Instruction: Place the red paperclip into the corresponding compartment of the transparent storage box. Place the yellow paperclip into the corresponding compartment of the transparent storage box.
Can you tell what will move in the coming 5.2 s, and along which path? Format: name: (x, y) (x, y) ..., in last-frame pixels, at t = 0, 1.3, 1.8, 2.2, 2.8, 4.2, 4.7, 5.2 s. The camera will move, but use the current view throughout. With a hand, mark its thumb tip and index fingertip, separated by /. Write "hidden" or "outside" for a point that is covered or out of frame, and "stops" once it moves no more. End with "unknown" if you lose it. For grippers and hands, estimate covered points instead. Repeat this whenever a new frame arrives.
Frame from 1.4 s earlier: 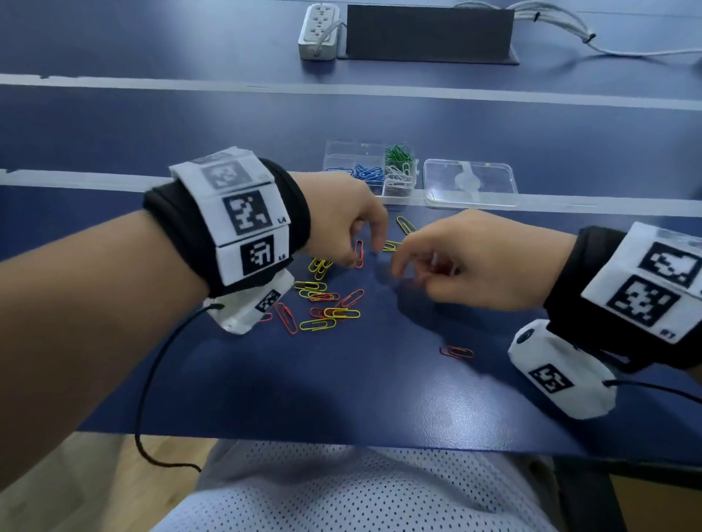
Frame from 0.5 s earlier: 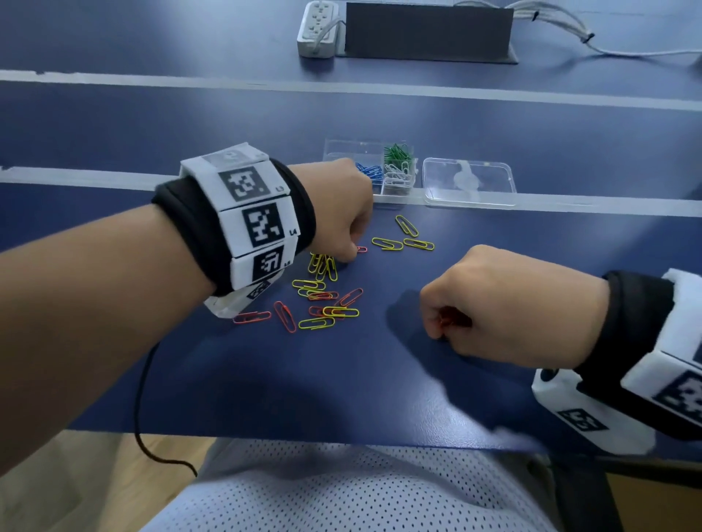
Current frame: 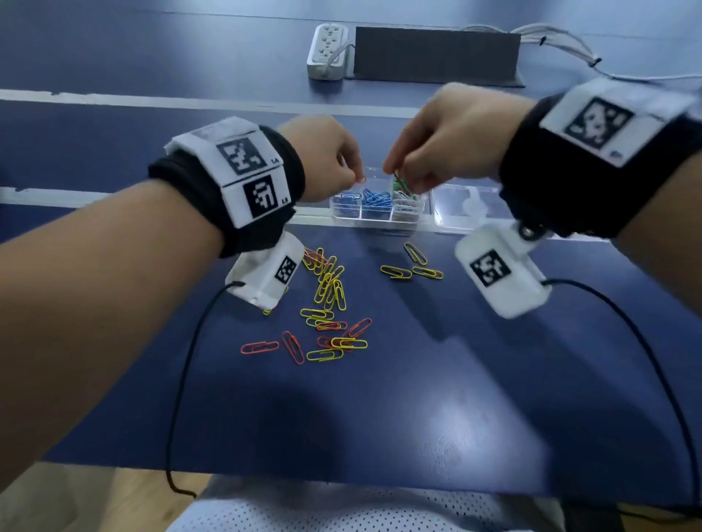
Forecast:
red paperclip: (260, 348) (260, 348) (260, 348) (260, 348) (264, 314) (282, 317) hidden hidden
red paperclip: (293, 347) (293, 347) (293, 347) (293, 347) (293, 347) (297, 352) (303, 263) (333, 156)
red paperclip: (331, 326) (331, 326) (331, 326) (331, 326) (331, 326) (349, 326) hidden hidden
left hand: (349, 167)/(365, 176) (314, 183)/(324, 177) (313, 258)/(321, 247) (305, 257)/(312, 257) (283, 348)/(262, 327) (301, 359)/(306, 350) (307, 279)/(316, 279) (347, 168)/(346, 142)
right hand: (406, 170)/(383, 178) (339, 126)/(333, 132) (344, 281)/(334, 285) (360, 318)/(355, 325) (355, 333)/(341, 340) (333, 358)/(315, 353) (362, 226)/(342, 235) (342, 159)/(334, 136)

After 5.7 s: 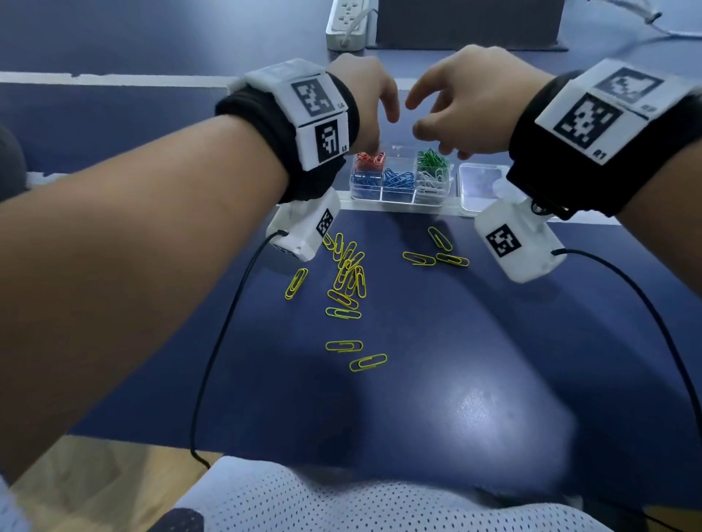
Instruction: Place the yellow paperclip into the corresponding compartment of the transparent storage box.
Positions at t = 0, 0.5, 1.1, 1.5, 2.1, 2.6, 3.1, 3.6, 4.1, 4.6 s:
yellow paperclip: (452, 260) (452, 260) (452, 260) (445, 248) (433, 229) hidden hidden hidden hidden hidden
yellow paperclip: (328, 241) (328, 241) (328, 241) (328, 241) (337, 262) (323, 260) (308, 257) hidden hidden hidden
left hand: (389, 150)/(400, 119) (351, 208)/(354, 202) (332, 248)/(324, 245) (317, 219)/(344, 226) (335, 260)/(329, 255) (312, 237)/(330, 249) (311, 285)/(318, 265) (350, 176)/(375, 180) (402, 136)/(411, 89) (378, 133)/(388, 135)
right hand: (413, 122)/(400, 104) (428, 230)/(426, 230) (442, 241)/(419, 246) (439, 249)/(420, 250) (405, 266)/(403, 254) (362, 230)/(353, 241) (357, 254)/(339, 261) (410, 138)/(388, 148) (398, 141)/(391, 98) (415, 117)/(408, 118)

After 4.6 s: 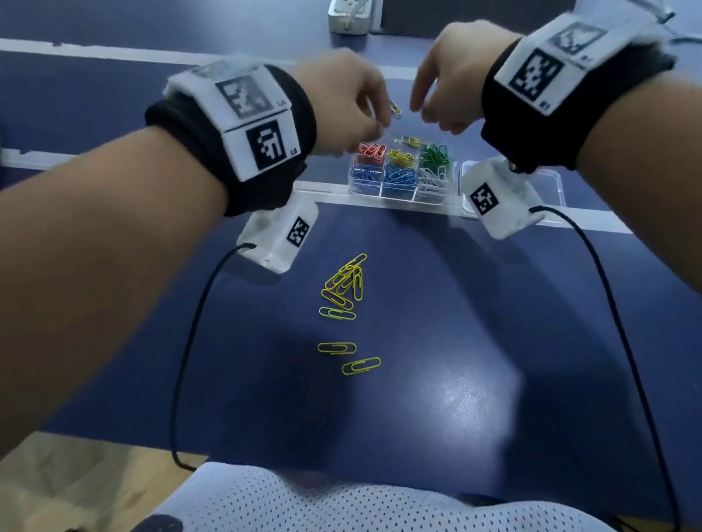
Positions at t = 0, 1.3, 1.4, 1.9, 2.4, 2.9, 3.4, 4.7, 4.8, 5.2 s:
yellow paperclip: (337, 298) (337, 298) (337, 298) (337, 298) (337, 298) (337, 298) (337, 300) (301, 256) (300, 270) (318, 288)
yellow paperclip: (337, 348) (337, 348) (337, 348) (337, 348) (337, 348) (337, 348) (337, 348) (337, 348) (337, 348) (321, 320)
yellow paperclip: (361, 365) (361, 365) (361, 365) (361, 365) (361, 365) (361, 365) (361, 365) (335, 353) (339, 348) (351, 332)
yellow paperclip: hidden (335, 238) (329, 240) (338, 231) (357, 300) (357, 300) (356, 324) hidden hidden hidden
left hand: (381, 126)/(391, 128) (335, 249)/(325, 240) (330, 249)/(320, 241) (343, 223)/(345, 218) (307, 228)/(307, 229) (314, 234)/(324, 220) (341, 318)/(325, 297) (309, 275)/(310, 283) (314, 314)/(306, 300) (322, 327)/(332, 307)
right hand: (420, 110)/(413, 111) (402, 119)/(406, 108) (404, 117)/(404, 110) (399, 124)/(374, 121) (329, 253)/(324, 241) (355, 244)/(343, 259) (361, 306)/(342, 303) (321, 333)/(313, 342) (318, 352)/(323, 343) (360, 333)/(329, 329)

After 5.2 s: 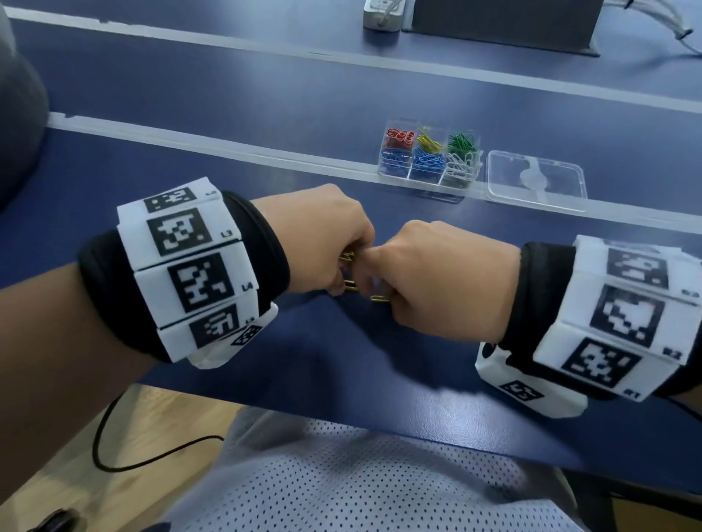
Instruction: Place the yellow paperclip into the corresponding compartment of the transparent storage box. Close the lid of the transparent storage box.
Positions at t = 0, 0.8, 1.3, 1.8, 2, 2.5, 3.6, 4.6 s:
transparent box lid: (536, 180) (536, 180) (536, 180) (536, 180) (536, 180) (536, 180) (425, 138) (428, 144)
yellow paperclip: (347, 257) (375, 191) (419, 113) hidden hidden hidden hidden hidden
yellow paperclip: (350, 285) (386, 174) (429, 103) hidden hidden hidden hidden hidden
left hand: (351, 291)/(362, 272) (374, 205)/(397, 205) (420, 104)/(431, 112) (445, 130)/(459, 111) (433, 118)/(455, 108) (433, 112)/(435, 123) (399, 178)/(382, 128) (395, 187)/(402, 93)
right hand: (391, 295)/(358, 293) (428, 110)/(396, 85) (467, 84)/(422, 56) (530, 115)/(482, 103) (536, 124)/(487, 119) (537, 135)/(493, 133) (434, 168)/(422, 113) (436, 180)/(440, 99)

